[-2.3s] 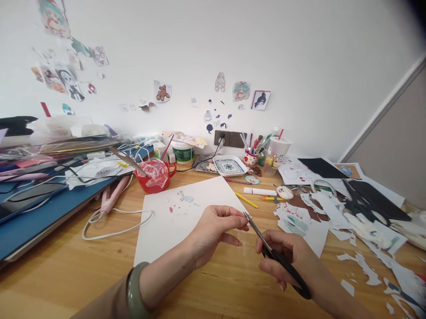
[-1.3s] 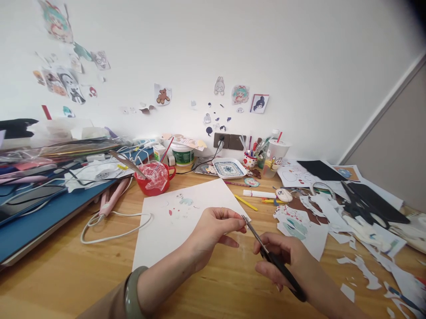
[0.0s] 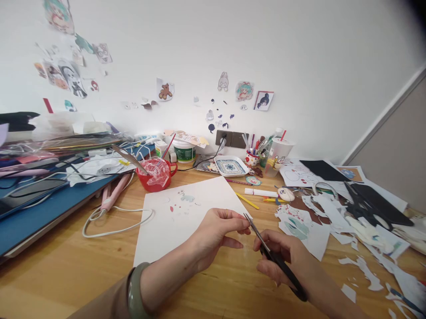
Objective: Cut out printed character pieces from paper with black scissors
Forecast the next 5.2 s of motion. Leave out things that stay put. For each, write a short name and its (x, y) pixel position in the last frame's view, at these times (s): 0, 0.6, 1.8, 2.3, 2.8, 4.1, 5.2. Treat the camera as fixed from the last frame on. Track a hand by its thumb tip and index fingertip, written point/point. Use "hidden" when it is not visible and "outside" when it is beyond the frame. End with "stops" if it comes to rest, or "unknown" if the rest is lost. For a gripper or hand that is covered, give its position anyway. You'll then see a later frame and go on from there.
left hand: (251, 224)/(248, 227) (252, 223)/(248, 227) (236, 212)/(252, 227) (238, 217)/(241, 214) (247, 220)/(246, 223) (249, 221)/(248, 224) (250, 219)/(249, 224)
right hand: (252, 262)/(256, 254) (251, 260)/(255, 248) (255, 272)/(259, 255) (254, 266)/(261, 251) (251, 261)/(260, 249) (252, 261)/(257, 247) (251, 258)/(257, 246)

